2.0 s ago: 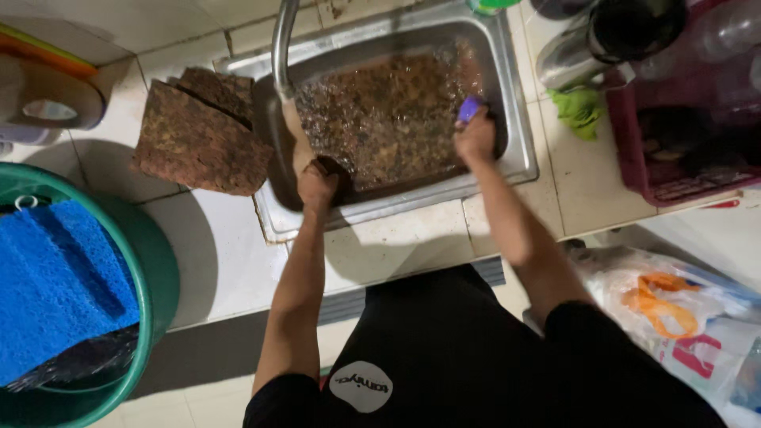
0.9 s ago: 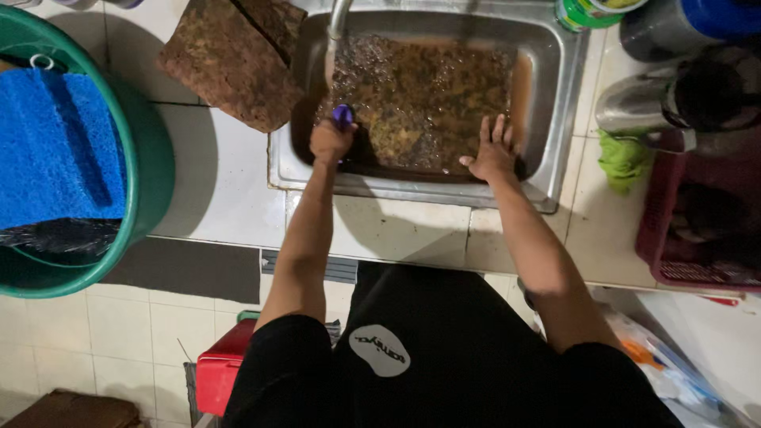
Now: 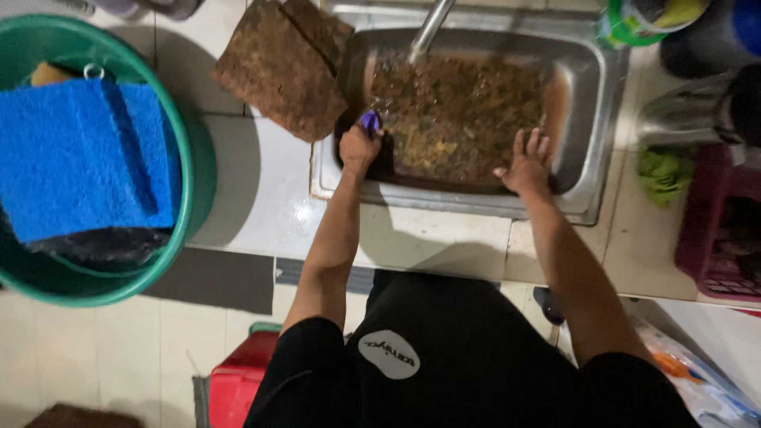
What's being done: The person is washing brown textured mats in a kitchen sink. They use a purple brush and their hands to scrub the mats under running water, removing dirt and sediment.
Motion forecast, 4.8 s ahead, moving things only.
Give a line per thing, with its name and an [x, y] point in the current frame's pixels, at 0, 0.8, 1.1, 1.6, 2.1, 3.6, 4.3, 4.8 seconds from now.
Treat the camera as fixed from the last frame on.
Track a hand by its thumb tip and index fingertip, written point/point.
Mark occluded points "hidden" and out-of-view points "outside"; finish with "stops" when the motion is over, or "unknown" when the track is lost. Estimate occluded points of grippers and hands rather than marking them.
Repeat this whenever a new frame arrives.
purple scrub brush: [370, 122] [381, 92] [429, 86] [407, 56] [359, 101] hidden [398, 110] [398, 110]
brown and yellow mottled mat: [458, 119] [457, 120] [458, 119] [468, 117] [448, 120] [454, 128] [460, 107] [455, 90]
left hand: [381, 128]/[365, 126] [393, 96]/[375, 96] [439, 107]/[434, 106] [418, 72]/[396, 70] [370, 111]/[357, 119] [442, 99]/[470, 98] [456, 153]/[434, 97] [468, 122]/[457, 81]
right hand: [495, 171]/[522, 127] [494, 174]/[501, 134] [492, 175]/[499, 132] [495, 172]/[501, 131] [499, 167]/[539, 135] [487, 139]/[503, 80] [471, 87]/[483, 81] [433, 117]/[474, 54]

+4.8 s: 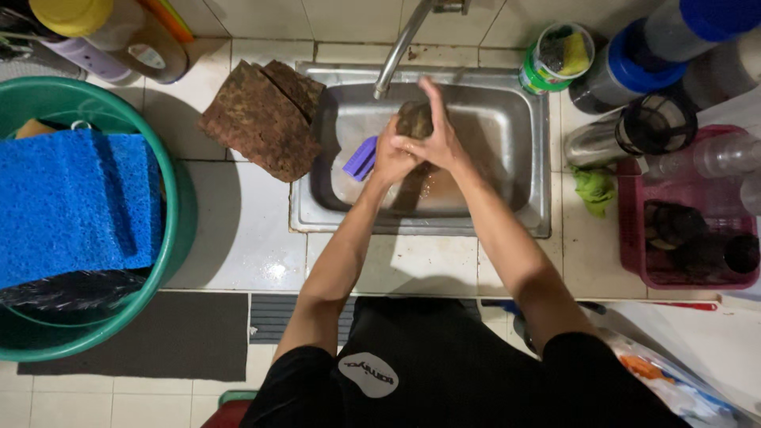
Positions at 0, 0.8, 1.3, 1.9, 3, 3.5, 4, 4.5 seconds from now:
brown and yellow mottled mat: [414, 122] [407, 121] [410, 121] [420, 110] [442, 99] [453, 111] [321, 172] [333, 181]
left hand: [427, 150]/[415, 117] [432, 132]/[409, 105] [430, 132]/[419, 107] [430, 114]/[428, 95] [443, 105]/[425, 97] [437, 149]/[427, 123] [345, 181]/[326, 171] [353, 192]/[329, 180]
right hand: [398, 143]/[426, 91] [393, 110]/[403, 113] [396, 108]/[403, 109] [406, 157]/[446, 89] [447, 109]/[451, 106] [445, 139]/[454, 126] [403, 188]/[401, 182] [414, 174]/[410, 159]

